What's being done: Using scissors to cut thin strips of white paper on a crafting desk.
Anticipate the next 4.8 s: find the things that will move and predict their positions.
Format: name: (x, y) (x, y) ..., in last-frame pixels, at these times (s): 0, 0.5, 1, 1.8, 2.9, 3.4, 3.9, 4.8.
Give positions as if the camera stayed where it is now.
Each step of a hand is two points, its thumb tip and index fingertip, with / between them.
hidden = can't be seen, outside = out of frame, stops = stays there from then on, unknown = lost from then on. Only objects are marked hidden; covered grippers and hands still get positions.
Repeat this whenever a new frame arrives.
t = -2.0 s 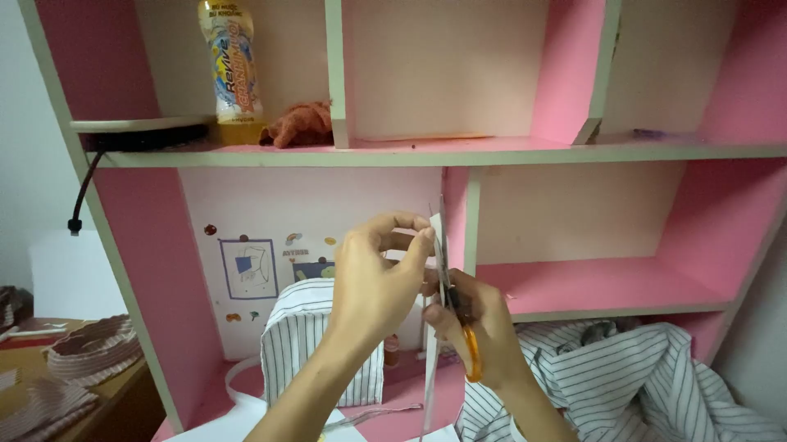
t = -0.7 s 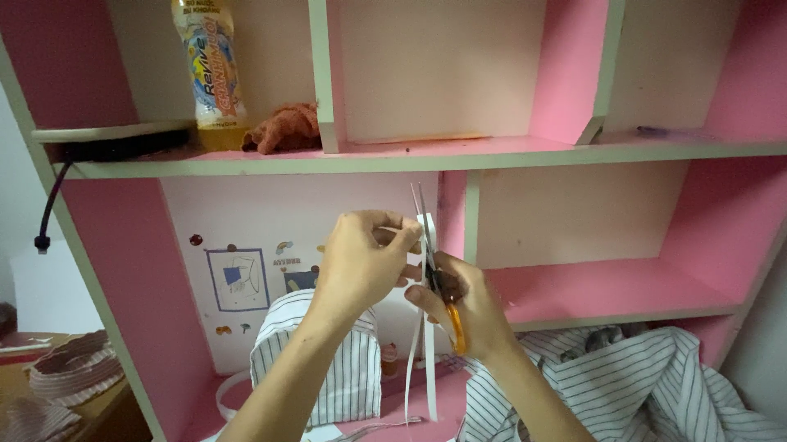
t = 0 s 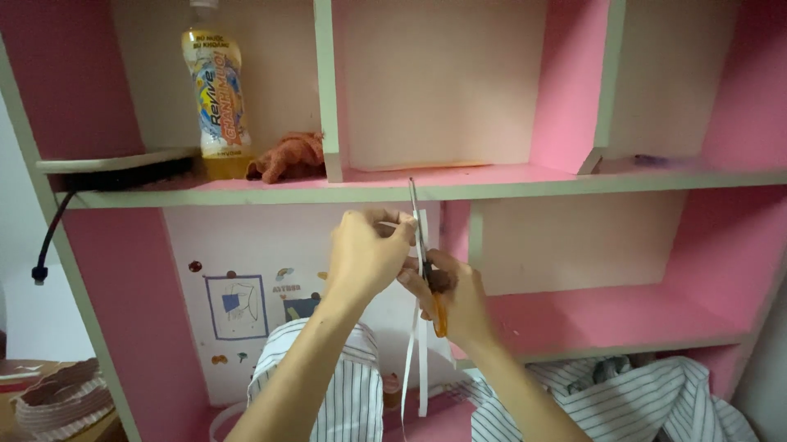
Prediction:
orange-handled scissors: (427, 264) (424, 248) (421, 239) (406, 272) outside outside stops
narrow white tape strip: (411, 338) (415, 324) (406, 300) (396, 315) (336, 417) outside outside outside
white tape strip: (423, 331) (425, 321) (425, 314) (432, 310) (434, 283) stops
left hand: (409, 227)/(410, 231) (413, 215)/(418, 217) (404, 203)/(410, 215) (409, 190)/(378, 193) (326, 259)/(320, 291) (347, 263)/(342, 290) (298, 297)/(302, 308) outside
right hand: (400, 277)/(410, 269) (402, 254)/(407, 256) (395, 232)/(412, 250) (380, 283)/(400, 278) outside outside outside outside

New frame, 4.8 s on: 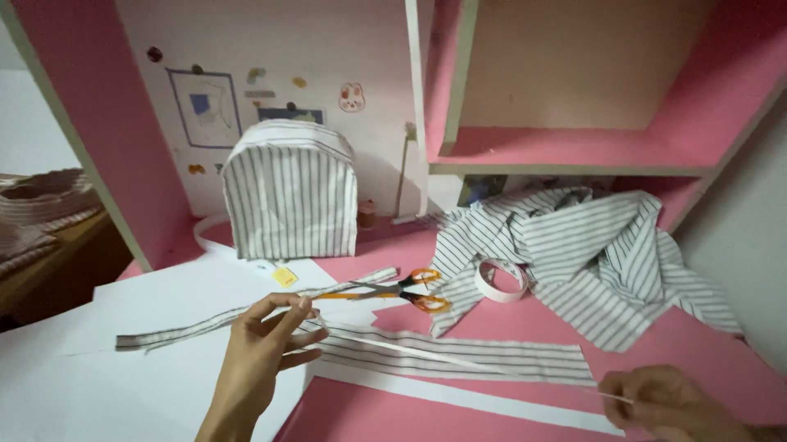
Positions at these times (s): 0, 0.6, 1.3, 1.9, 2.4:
narrow white tape strip: (461, 362) (499, 369) (474, 391) (468, 409) (469, 414)
left hand: (306, 300)/(306, 311) (315, 327)/(315, 340) (314, 356)/(312, 362) (307, 370)/(303, 372) (310, 369)/(302, 373)
right hand: (620, 408)/(637, 421) (669, 407)/(651, 384) (635, 427)/(624, 423) outside outside

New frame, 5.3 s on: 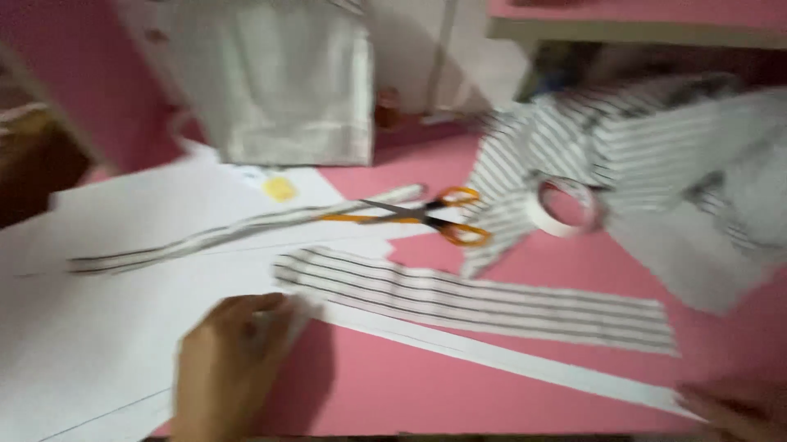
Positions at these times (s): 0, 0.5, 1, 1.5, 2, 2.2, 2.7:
narrow white tape strip: (492, 357) (492, 365) (476, 359) (487, 359) (504, 408) (505, 391) (471, 368)
left hand: (304, 310)/(290, 309) (304, 316)/(295, 308) (306, 319)/(296, 315) (286, 327)/(281, 329) (292, 360)/(276, 378) (290, 355)/(285, 371) (272, 322)/(273, 329)
right hand: (684, 391)/(719, 432) (699, 384)/(714, 440) (684, 408)/(680, 412) (692, 399)/(696, 422) (759, 419)/outside (770, 420)/(744, 438) (736, 434)/(709, 428)

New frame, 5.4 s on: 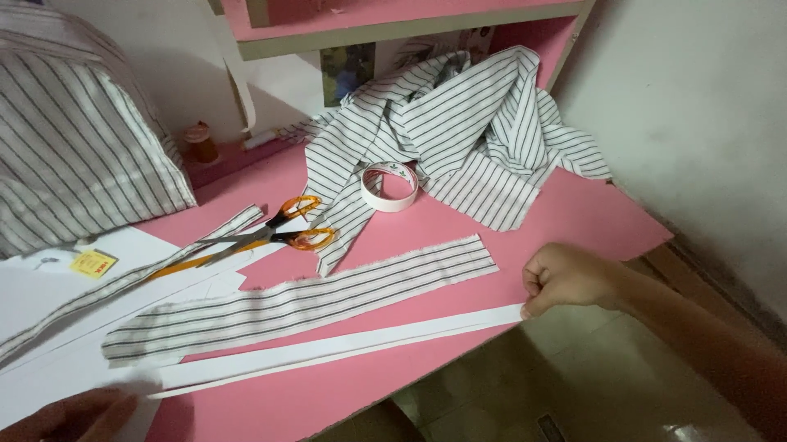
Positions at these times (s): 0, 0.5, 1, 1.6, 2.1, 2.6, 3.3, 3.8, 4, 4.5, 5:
narrow white tape strip: (344, 355) (335, 361) (331, 358) (322, 362) (320, 358) (319, 360) (321, 353) (317, 347) (312, 343) (309, 347) (326, 354)
right hand: (529, 316)/(537, 303) (523, 321)/(549, 300) (522, 320)/(495, 296) (438, 397)/(452, 324) (421, 405)/(435, 333) (395, 437)/(404, 340) (352, 438)/(380, 341) (345, 438)/(380, 340) (342, 441)/(382, 337) outside/(380, 340) (350, 441)/(373, 344)

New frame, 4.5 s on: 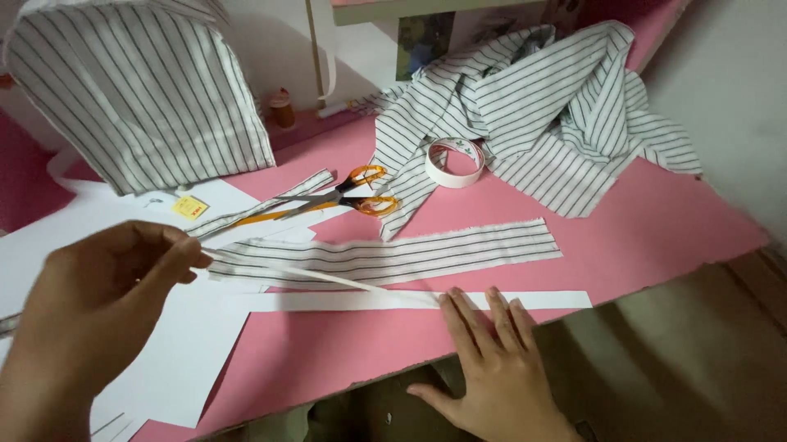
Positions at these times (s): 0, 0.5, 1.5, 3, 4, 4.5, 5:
narrow white tape strip: (381, 291) (391, 304) (394, 302) (387, 301) (379, 305) stops
long white paper strip: (396, 301) (396, 301) (390, 296) (384, 299) (373, 302) stops
left hand: (192, 244)/(201, 261) (208, 293)/(215, 299) (214, 293)/(221, 300) (207, 291)/(219, 300) (199, 299)/(211, 300) stops
right hand: (405, 387)/(445, 296) (406, 385)/(438, 299) (391, 395)/(411, 300) (355, 395)/(372, 295) (315, 403)/(348, 299) (316, 400)/(346, 298) (321, 400)/(338, 302)

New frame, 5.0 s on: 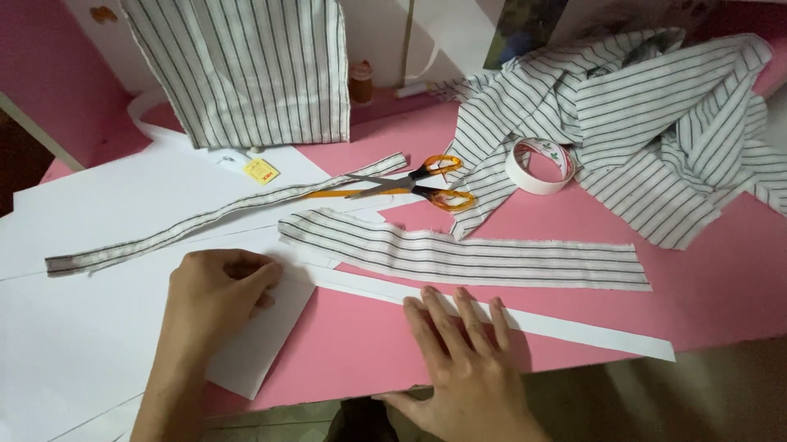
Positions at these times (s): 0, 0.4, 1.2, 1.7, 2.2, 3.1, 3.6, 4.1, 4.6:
long white paper strip: (465, 309) (467, 309) (469, 308) (469, 308) (471, 310) (482, 317) (484, 319) (469, 334) (453, 379)
left hand: (271, 271)/(281, 274) (270, 272)/(283, 283) (266, 278)/(277, 299) (266, 280)/(281, 291) (266, 282)/(266, 296) (357, 327)/(333, 277) (288, 315)/(247, 261) (438, 396)/(436, 338) (410, 401)/(415, 386)
right hand: (375, 396)/(411, 299) (369, 396)/(409, 300) (371, 389)/(412, 300) (373, 390)/(411, 299) (378, 390)/(412, 301) (406, 389)/(410, 306) (394, 385)/(413, 307) (519, 390)/(535, 334) (626, 380)/(643, 351)

